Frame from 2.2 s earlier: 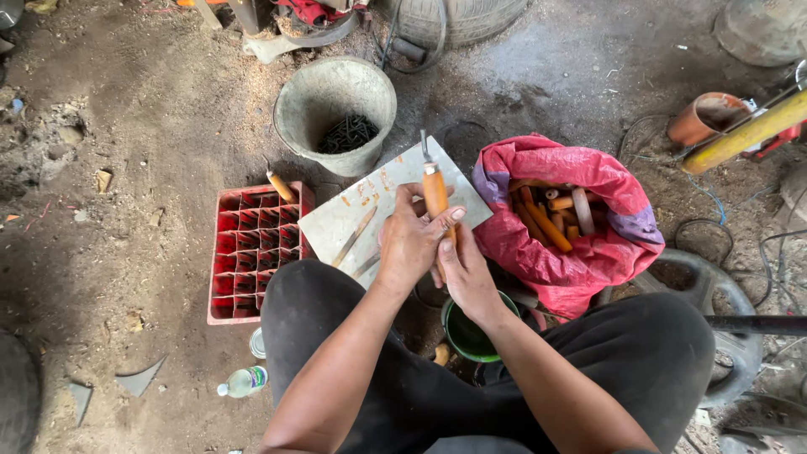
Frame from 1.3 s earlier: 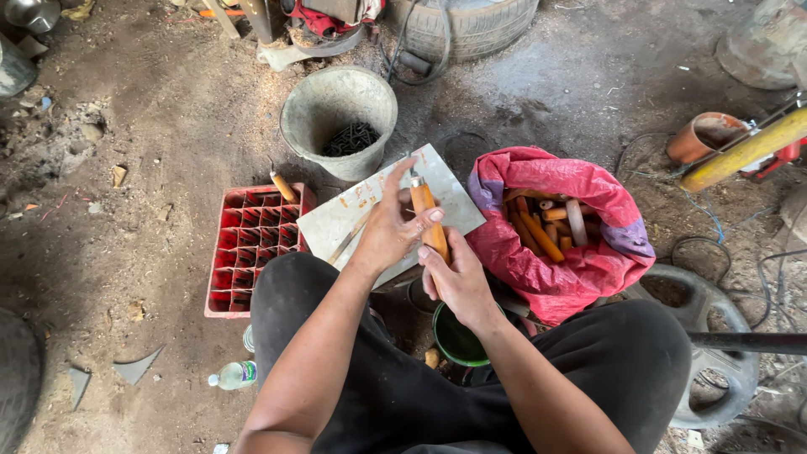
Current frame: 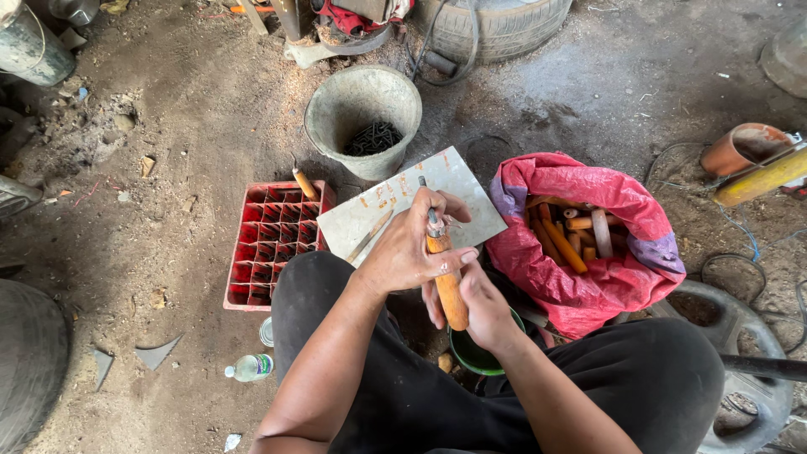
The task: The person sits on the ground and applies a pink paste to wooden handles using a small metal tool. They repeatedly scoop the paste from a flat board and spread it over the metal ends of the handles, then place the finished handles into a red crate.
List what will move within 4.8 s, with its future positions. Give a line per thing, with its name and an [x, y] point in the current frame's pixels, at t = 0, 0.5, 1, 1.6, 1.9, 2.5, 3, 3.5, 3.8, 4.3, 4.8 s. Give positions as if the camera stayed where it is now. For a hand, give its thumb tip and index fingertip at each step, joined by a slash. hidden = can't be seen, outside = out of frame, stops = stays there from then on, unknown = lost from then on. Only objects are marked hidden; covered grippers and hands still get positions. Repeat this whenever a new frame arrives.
wooden-handled tool with bent metal tip: [441, 259] [444, 261] [444, 259] [445, 262] [441, 249] [447, 230] [446, 232] [443, 231] [443, 230] [440, 232] [427, 216]
left hand: [470, 256]/[442, 212] [476, 257]/[448, 216] [472, 251]/[450, 215] [474, 255]/[452, 222] [469, 227]/[450, 199] [357, 176]/[337, 161] [377, 181]/[374, 170] [365, 179]/[362, 171] [403, 191]/[394, 183] [376, 180]/[380, 181] [448, 226]/[419, 171]
right hand: [478, 274]/[438, 264] [469, 272]/[438, 294] [474, 266]/[433, 282] [473, 268]/[435, 297] [466, 246]/[432, 280] [428, 259]/[434, 256] [434, 247]/[435, 239] [427, 246]/[433, 246] [427, 245]/[431, 243] [426, 251]/[426, 237] [421, 267]/[429, 228]

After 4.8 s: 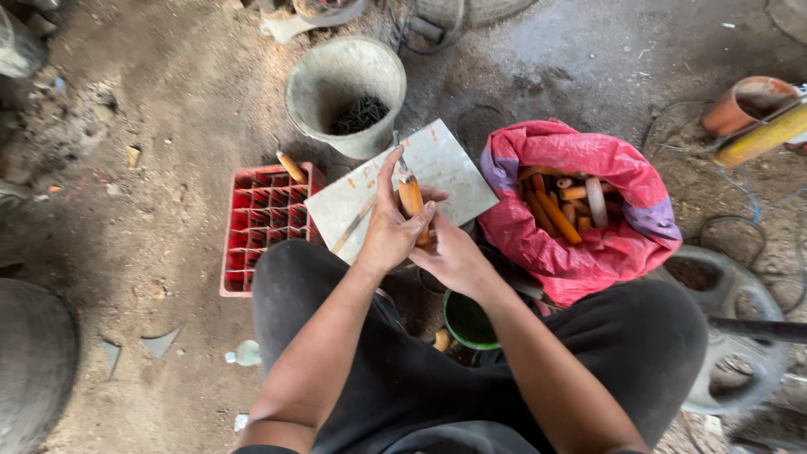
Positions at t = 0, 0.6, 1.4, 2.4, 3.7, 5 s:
wooden-handled tool with bent metal tip: [411, 197] [402, 222] [391, 230] [427, 255] [433, 239] [448, 244]
left hand: [433, 206]/[399, 150] [430, 221]/[400, 178] [415, 221]/[395, 193] [450, 257]/[441, 224] [449, 250]/[448, 205] [458, 262]/[466, 205]
right hand: [408, 249]/[414, 209] [518, 430]/[515, 390] [463, 316]/[471, 313] [463, 254]/[444, 246] [438, 270]/[461, 224] [458, 259]/[461, 230]

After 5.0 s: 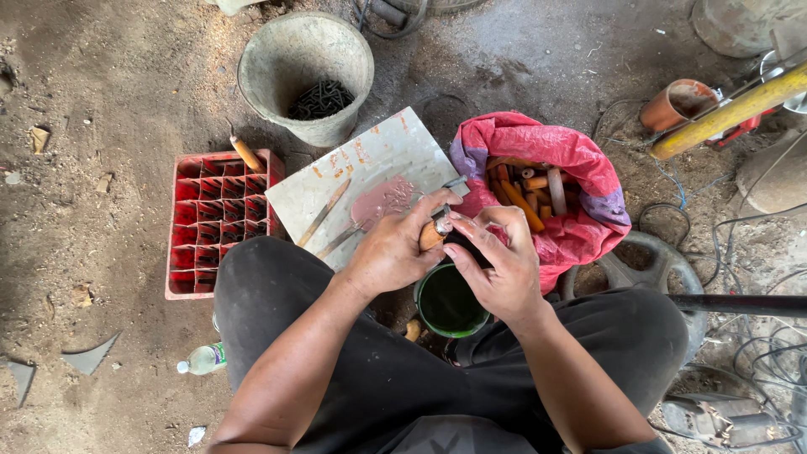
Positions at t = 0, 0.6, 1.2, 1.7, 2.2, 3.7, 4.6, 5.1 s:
wooden-handled tool with bent metal tip: [434, 233] [428, 224] [427, 230] [436, 234] [433, 228] [434, 235] [408, 229] [413, 222]
dark gray cloth: hidden hidden hidden hidden hidden [492, 287] [417, 247] [432, 249]
left hand: [444, 252]/[453, 193] [440, 238]/[445, 185] [444, 247]/[447, 186] [453, 253]/[455, 193] [456, 245]/[457, 194] [460, 233]/[453, 190] [436, 231]/[420, 186] [426, 223]/[418, 176]
right hand: [447, 248]/[452, 219] [429, 259]/[448, 211] [435, 254]/[441, 217] [438, 247]/[448, 218] [447, 247]/[457, 212] [534, 292]/[541, 316] [421, 238]/[421, 214] [440, 240]/[437, 219]

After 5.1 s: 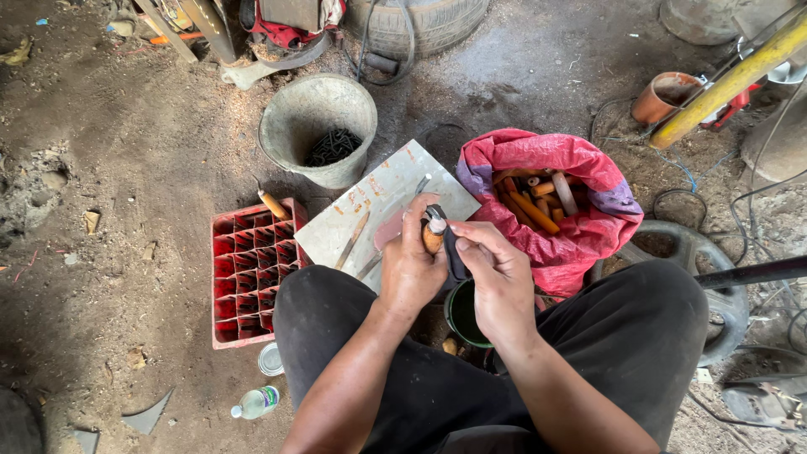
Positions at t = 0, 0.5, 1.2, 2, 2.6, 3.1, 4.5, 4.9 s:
wooden-handled tool with bent metal tip: [432, 236] [438, 233] [430, 218] [441, 220] [442, 220] [453, 224] [446, 226] [454, 238]
dark gray cloth: [454, 256] [454, 247] [432, 252] [441, 255] [443, 260] [449, 258] [446, 277] [472, 262]
left hand: [445, 236]/[431, 195] [449, 237]/[436, 195] [425, 230]/[419, 185] [432, 230]/[435, 191] [435, 232]/[434, 188] [442, 238]/[448, 197] [448, 243]/[443, 196] [462, 245]/[455, 198]
right hand: [460, 247]/[454, 228] [444, 251]/[451, 235] [431, 239]/[442, 230] [443, 225]/[452, 228] [442, 240]/[455, 238] [450, 224]/[460, 231] [454, 250]/[443, 228] [478, 258]/[464, 236]

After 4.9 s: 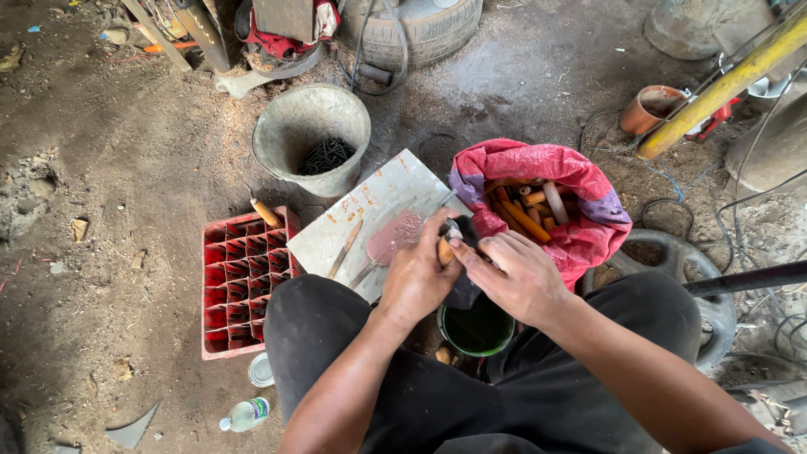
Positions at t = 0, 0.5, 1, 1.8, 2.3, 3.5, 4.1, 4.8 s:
wooden-handled tool with bent metal tip: [446, 247] [427, 239] [417, 234] [421, 239] [419, 244] [396, 233] [439, 231] [432, 247]
dark gray cloth: [464, 271] [464, 251] [426, 270] [434, 266] [431, 273] hidden hidden hidden
left hand: [454, 254]/[447, 207] [440, 248]/[426, 200] [421, 239]/[416, 201] [422, 244]/[419, 203] [432, 255]/[420, 205] [402, 207]/[383, 200] [406, 199]/[402, 198] [450, 229]/[432, 209]
right hand: [470, 267]/[456, 245] [497, 229]/[484, 212] [426, 245]/[430, 232] [446, 237]/[452, 233] [445, 237]/[443, 231] [578, 423]/[568, 401] [431, 256]/[427, 247] [423, 290]/[426, 280]

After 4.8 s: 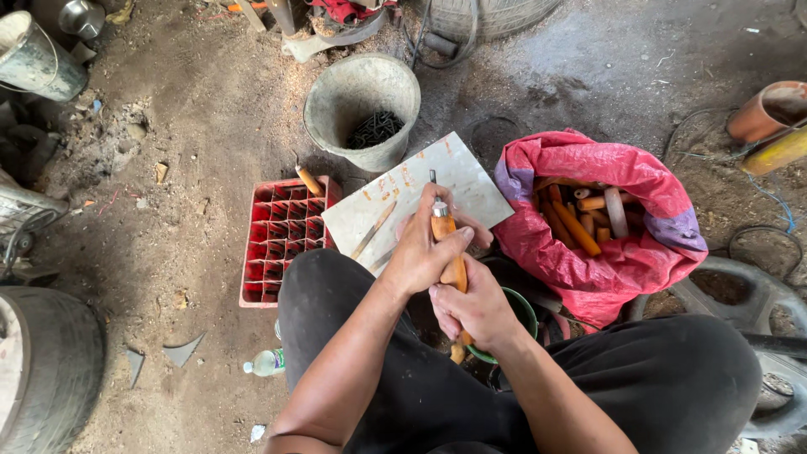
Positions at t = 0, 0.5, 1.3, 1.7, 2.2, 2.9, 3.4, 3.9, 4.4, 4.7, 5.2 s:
wooden-handled tool with bent metal tip: [448, 247] [449, 242] [453, 236] [449, 235] [449, 235] [446, 236] [436, 232] [414, 223] [415, 238] [399, 243] [403, 249]
left hand: [469, 232]/[454, 207] [468, 237]/[451, 208] [371, 179]/[343, 159] [374, 186]/[361, 176] [379, 188]/[381, 180] [456, 225]/[421, 180] [457, 233]/[434, 185] [442, 216]/[419, 196] [441, 227]/[419, 212] [424, 234]/[403, 215] [425, 243]/[405, 222]
right hand: [431, 289]/[436, 280] [438, 294]/[443, 293] [432, 258]/[440, 255] [431, 256]/[435, 250] [432, 256]/[436, 249] [429, 259]/[425, 243] [426, 275]/[429, 226] [492, 322]/[491, 320] [479, 324]/[484, 321] [448, 334]/[444, 319] [430, 326]/[434, 312]

